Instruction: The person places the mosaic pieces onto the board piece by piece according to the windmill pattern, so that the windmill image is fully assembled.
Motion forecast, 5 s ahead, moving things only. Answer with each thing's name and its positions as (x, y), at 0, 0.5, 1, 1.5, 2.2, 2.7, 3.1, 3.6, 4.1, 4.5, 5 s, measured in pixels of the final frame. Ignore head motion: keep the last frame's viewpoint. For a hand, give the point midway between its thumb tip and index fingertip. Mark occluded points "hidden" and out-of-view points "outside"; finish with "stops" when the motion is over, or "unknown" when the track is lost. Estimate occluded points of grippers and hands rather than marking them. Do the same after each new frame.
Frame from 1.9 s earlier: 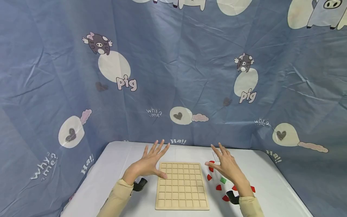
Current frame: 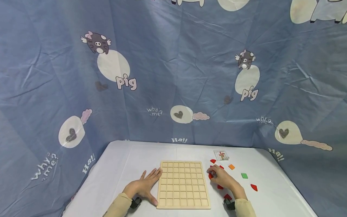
red quarter-circle mosaic piece: (210, 176) (210, 176) (210, 177) (211, 175) (211, 174) (211, 173) (210, 173) (203, 171) (190, 167) (184, 166) (183, 168)
right hand: (205, 177) (206, 177) (207, 177) (207, 177) (208, 175) (208, 173) (207, 173) (199, 171) (187, 166) (182, 166) (180, 168)

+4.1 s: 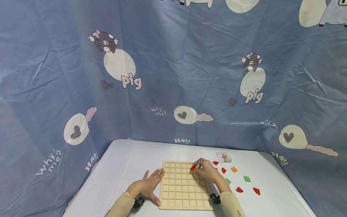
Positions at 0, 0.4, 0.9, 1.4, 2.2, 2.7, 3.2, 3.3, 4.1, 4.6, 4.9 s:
red quarter-circle mosaic piece: (192, 168) (187, 167) (186, 169) stops
right hand: (190, 167) (184, 167) (183, 169) (181, 170) (181, 170) (180, 171) (181, 170) (181, 170) (190, 166) (202, 165) (209, 164)

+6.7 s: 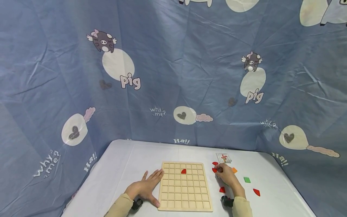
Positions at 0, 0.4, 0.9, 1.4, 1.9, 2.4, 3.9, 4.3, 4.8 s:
red quarter-circle mosaic piece: (214, 171) (214, 170) (213, 170) (212, 168) (204, 167) (195, 169) (184, 176) stops
right hand: (212, 171) (213, 171) (211, 171) (209, 170) (201, 168) (191, 170) (181, 177) stops

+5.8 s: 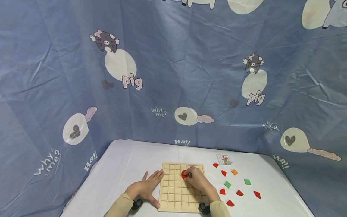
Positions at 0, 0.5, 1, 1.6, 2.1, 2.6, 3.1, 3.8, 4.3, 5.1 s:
right hand: (181, 177) (184, 173) (196, 167) (215, 166) (222, 169) (222, 171) (221, 174) (221, 174) (221, 174) (217, 176)

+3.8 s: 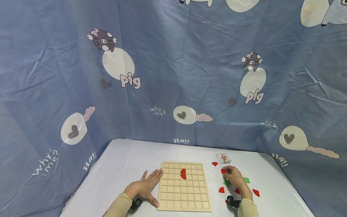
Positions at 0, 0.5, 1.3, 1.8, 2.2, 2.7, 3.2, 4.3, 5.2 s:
red quarter-circle mosaic piece: (223, 171) (223, 172) (221, 172) (220, 173) (219, 174) (218, 174) (218, 172) (203, 169) (190, 176)
right hand: (220, 173) (220, 173) (216, 175) (215, 174) (216, 175) (215, 175) (214, 173) (200, 169) (187, 177)

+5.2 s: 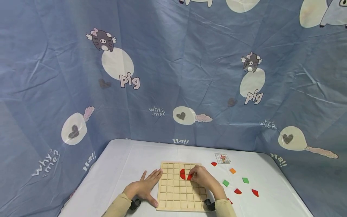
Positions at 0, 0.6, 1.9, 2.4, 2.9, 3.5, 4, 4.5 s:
right hand: (187, 177) (186, 177) (185, 177) (186, 177) (192, 172) (200, 171) (211, 169) (216, 166)

